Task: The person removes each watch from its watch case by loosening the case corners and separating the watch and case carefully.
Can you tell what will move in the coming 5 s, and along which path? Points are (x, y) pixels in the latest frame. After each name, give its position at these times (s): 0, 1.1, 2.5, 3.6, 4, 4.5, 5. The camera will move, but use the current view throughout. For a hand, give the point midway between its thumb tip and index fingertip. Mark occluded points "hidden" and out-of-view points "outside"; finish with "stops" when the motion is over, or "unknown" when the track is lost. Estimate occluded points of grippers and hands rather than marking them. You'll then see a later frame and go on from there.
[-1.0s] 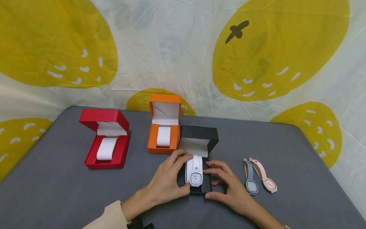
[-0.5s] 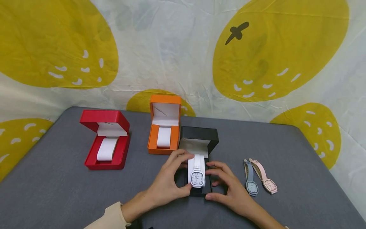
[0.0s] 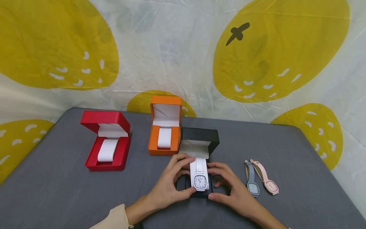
white wristwatch: (200, 179) (206, 186) (214, 191) stops
white watch cushion: (199, 174) (204, 181) (207, 188) stops
left hand: (199, 176) (203, 183) (207, 189) stops

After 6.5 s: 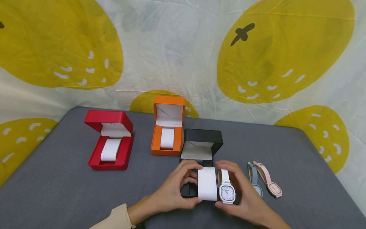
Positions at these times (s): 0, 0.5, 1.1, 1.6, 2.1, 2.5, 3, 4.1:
white wristwatch: (226, 190) (231, 182) (249, 171) (271, 167) (279, 167) (282, 170) (279, 174) (280, 176)
white watch cushion: (208, 184) (207, 184) (207, 184) (205, 179) (203, 176) (200, 174) (199, 176) (198, 179)
left hand: (205, 185) (205, 185) (205, 185) (203, 180) (201, 177) (200, 176) (198, 176) (197, 180)
right hand: (222, 185) (228, 179) (245, 168) (267, 164) (275, 165) (277, 167) (276, 172) (281, 157)

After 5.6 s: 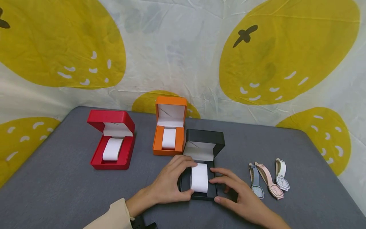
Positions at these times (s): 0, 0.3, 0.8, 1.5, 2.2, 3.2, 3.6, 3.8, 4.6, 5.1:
left hand: (199, 179) (199, 179) (199, 178) (199, 178) (200, 178) (201, 178) (197, 172) (188, 169) (191, 183) (191, 181)

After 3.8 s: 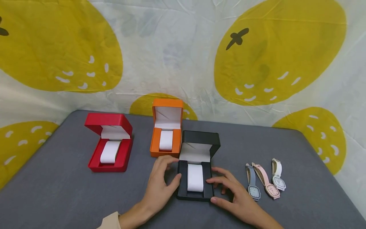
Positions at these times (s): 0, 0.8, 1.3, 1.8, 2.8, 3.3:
white watch cushion: (195, 178) (195, 178) (195, 177) (196, 176) (205, 169) (206, 160)
black watch box: (197, 165) (197, 165) (197, 164) (198, 163) (206, 155) (208, 148)
left hand: (184, 170) (188, 184) (188, 182) (190, 183) (197, 175) (200, 166)
right hand: (213, 191) (213, 191) (212, 191) (210, 190) (217, 180) (217, 171)

